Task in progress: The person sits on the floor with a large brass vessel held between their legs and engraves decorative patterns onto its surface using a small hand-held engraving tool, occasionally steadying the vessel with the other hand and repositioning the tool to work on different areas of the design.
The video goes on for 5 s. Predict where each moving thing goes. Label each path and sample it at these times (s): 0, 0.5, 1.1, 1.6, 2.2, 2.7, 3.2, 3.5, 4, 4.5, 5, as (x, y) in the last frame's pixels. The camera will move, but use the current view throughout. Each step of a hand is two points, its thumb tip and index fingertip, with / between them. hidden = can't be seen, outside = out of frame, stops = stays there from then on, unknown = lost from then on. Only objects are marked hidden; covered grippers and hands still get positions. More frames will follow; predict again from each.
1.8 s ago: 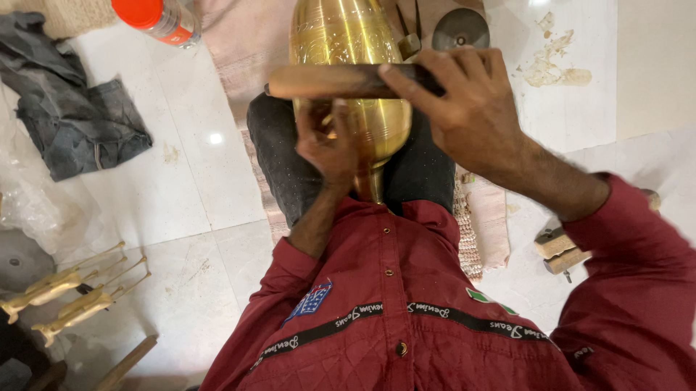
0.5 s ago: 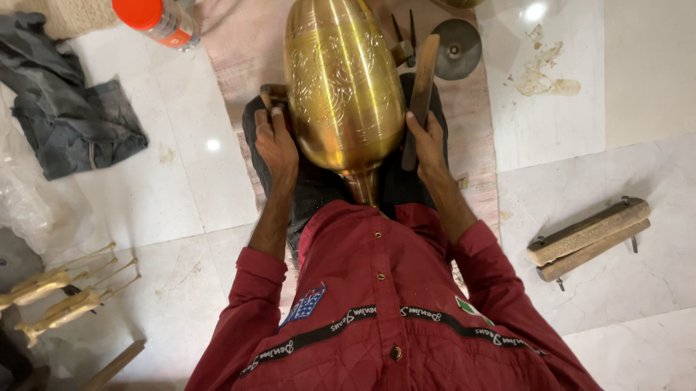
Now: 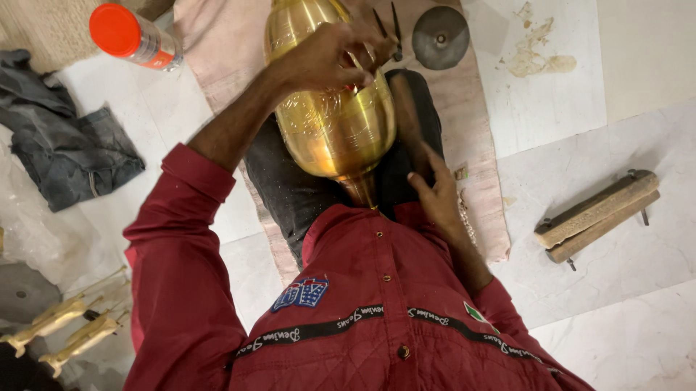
wooden striking stick: (412, 128) (408, 135) (425, 138) (442, 144) (433, 130) (456, 127) (471, 100) (435, 95) (455, 80) (469, 68) (462, 55)
small engraving chisel: (359, 67) (387, 94) (387, 103) (390, 108) (390, 105) (393, 98) (393, 89) (392, 85) (391, 80) (387, 76) (379, 69)
left hand: (371, 75)/(386, 51) (373, 102)/(396, 90) (372, 109)/(402, 102) (371, 116)/(395, 110) (374, 111)/(397, 103) (374, 103)/(396, 97) (378, 98)/(397, 86) (377, 95)/(398, 80) (376, 91)/(393, 71) (371, 90)/(389, 66) (366, 84)/(380, 59)
right hand: (410, 174)/(423, 142) (413, 183)/(425, 143) (420, 182)/(437, 145) (425, 166)/(453, 140) (424, 166)/(445, 132) (434, 154)/(464, 126) (440, 142)/(475, 107) (438, 141)/(452, 98) (451, 127)/(465, 84) (451, 116)/(477, 70) (454, 95)/(479, 40)

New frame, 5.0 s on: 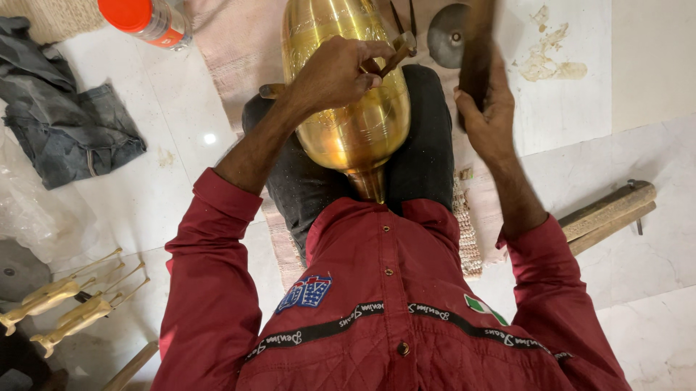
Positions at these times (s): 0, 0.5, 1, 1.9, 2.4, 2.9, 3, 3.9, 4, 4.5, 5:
wooden striking stick: (476, 54) (433, 43) (409, 30) (407, 17) (383, 37) (424, 112) (427, 111) (438, 138) (447, 142) (437, 119) (459, 135)
small engraving chisel: (391, 63) (380, 56) (371, 57) (354, 64) (345, 74) (389, 86) (394, 91) (398, 117) (399, 118) (398, 118) (399, 110)
left hand: (377, 78)/(393, 53) (371, 76)/(377, 47) (368, 78)/(372, 47) (359, 83)/(351, 57) (356, 89)/(342, 68) (376, 89)/(399, 71) (380, 98)/(405, 78) (378, 118)/(405, 111) (380, 117)/(405, 112) (382, 114)/(406, 113) (380, 108)/(403, 103)
right hand: (464, 95)/(495, 41) (460, 84)/(449, 35) (457, 62)/(435, 20) (454, 31)/(421, 11) (440, 43)/(409, 23) (439, 142)/(444, 102) (434, 154)/(439, 115) (433, 158)/(458, 135) (435, 153)/(464, 134) (436, 154)/(459, 130) (440, 148)/(468, 121)

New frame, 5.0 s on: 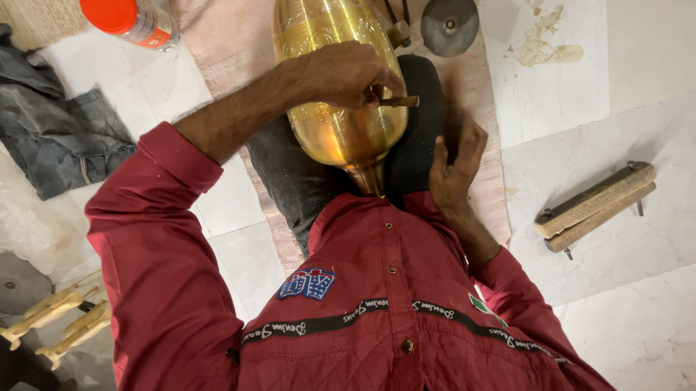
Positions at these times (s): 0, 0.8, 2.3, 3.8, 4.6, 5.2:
wooden striking stick: (457, 125) (432, 77) (451, 56) (355, 23) (367, 35) (423, 113)
small engraving chisel: (395, 102) (386, 84) (381, 74) (340, 75) (322, 83) (384, 102)
left hand: (375, 101)/(399, 95) (365, 91)/(392, 75) (365, 88)/(382, 63) (347, 93)/(335, 65) (335, 89)/(318, 63) (361, 105)/(392, 90)
right hand: (438, 139)/(465, 110) (450, 122)/(459, 84) (446, 89)/(461, 43) (422, 32)/(387, 3) (435, 68)/(405, 28) (433, 150)/(436, 114)

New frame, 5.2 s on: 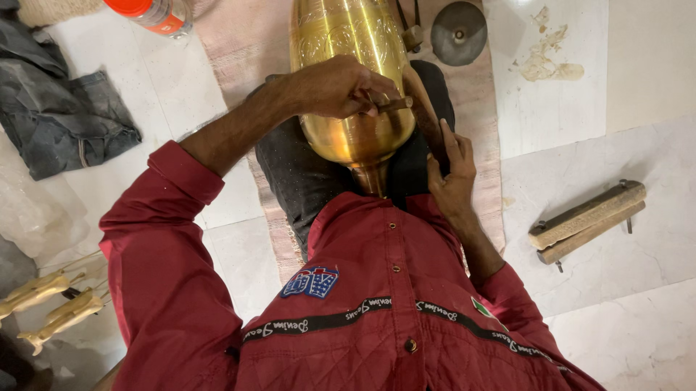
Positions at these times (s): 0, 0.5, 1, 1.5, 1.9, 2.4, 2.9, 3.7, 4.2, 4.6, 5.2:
wooden striking stick: (426, 119) (463, 124) (463, 128) (427, 99) (460, 114) (416, 89) (426, 81) (445, 59) (414, 49) (375, 43) (365, 72)
small engraving chisel: (389, 105) (390, 110) (392, 109) (386, 103) (383, 104) (377, 103) (371, 101) (362, 95) (354, 95) (345, 100) (338, 108)
left hand: (367, 107)/(398, 94) (370, 109)/(400, 97) (375, 111)/(399, 98) (370, 104)/(392, 91) (368, 112)/(388, 95) (363, 109)/(383, 88) (357, 110)/(376, 88) (356, 115)/(360, 85) (346, 114)/(350, 83) (347, 114)/(340, 86) (344, 117)/(328, 93)
right hand: (434, 157)/(440, 121) (444, 153)/(468, 126) (445, 144)/(467, 117) (446, 136)/(459, 107) (449, 128)/(474, 96) (444, 127)/(449, 92) (449, 116)/(451, 77) (437, 94)/(440, 51) (428, 84)/(418, 43) (425, 76)/(397, 42) (414, 65)/(373, 47)

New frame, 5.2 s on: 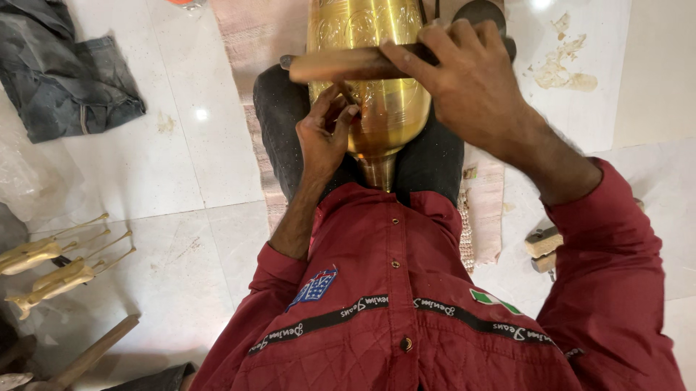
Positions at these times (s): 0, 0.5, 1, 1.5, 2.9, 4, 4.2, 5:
wooden striking stick: (381, 63) (385, 46) (449, 88) (444, 64) (457, 91) (468, 128) (496, 120) (463, 129)
small engraving chisel: (348, 98) (335, 113) (264, 58) (269, 60) (418, 62) (424, 86) (422, 90) (418, 101)
left hand: (353, 108)/(339, 82) (344, 114)/(333, 96) (273, 50)/(256, 37) (274, 46)/(254, 34) (404, 80)/(425, 50) (406, 90)/(431, 82) (404, 91)/(429, 82) (399, 102)/(426, 96)
right hand: (431, 60)/(391, 37) (438, 82)/(430, 42) (430, 98)/(431, 84) (427, 60)/(423, 45) (460, 133)/(474, 92) (449, 153)/(490, 122) (448, 154)/(489, 121) (441, 155)/(476, 126)

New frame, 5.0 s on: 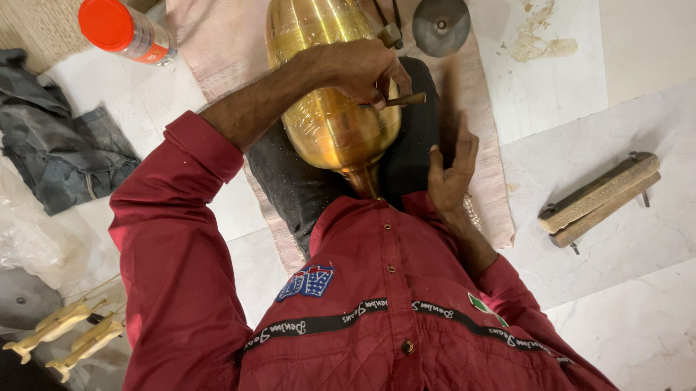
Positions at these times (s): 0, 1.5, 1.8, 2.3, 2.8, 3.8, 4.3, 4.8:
wooden striking stick: (449, 119) (414, 70) (410, 41) (397, 12) (351, 23) (319, 22) (355, 45) (360, 50)
small engraving chisel: (399, 101) (337, 63) (338, 67) (341, 68) (336, 69) (330, 83) (333, 88) (335, 94)
left hand: (380, 106)/(406, 95) (343, 80)/(336, 43) (345, 80)/(334, 42) (343, 82)/(330, 43) (343, 82)/(324, 47) (341, 94)/(315, 66) (342, 96)/(314, 72) (344, 99)/(317, 83)
right hand: (434, 148)/(462, 113) (443, 107)/(439, 60) (457, 69)/(434, 29) (436, 30)/outside (420, 19)/outside (404, 35)/(352, 14) (395, 35)/(348, 21) (400, 49)/(353, 41)

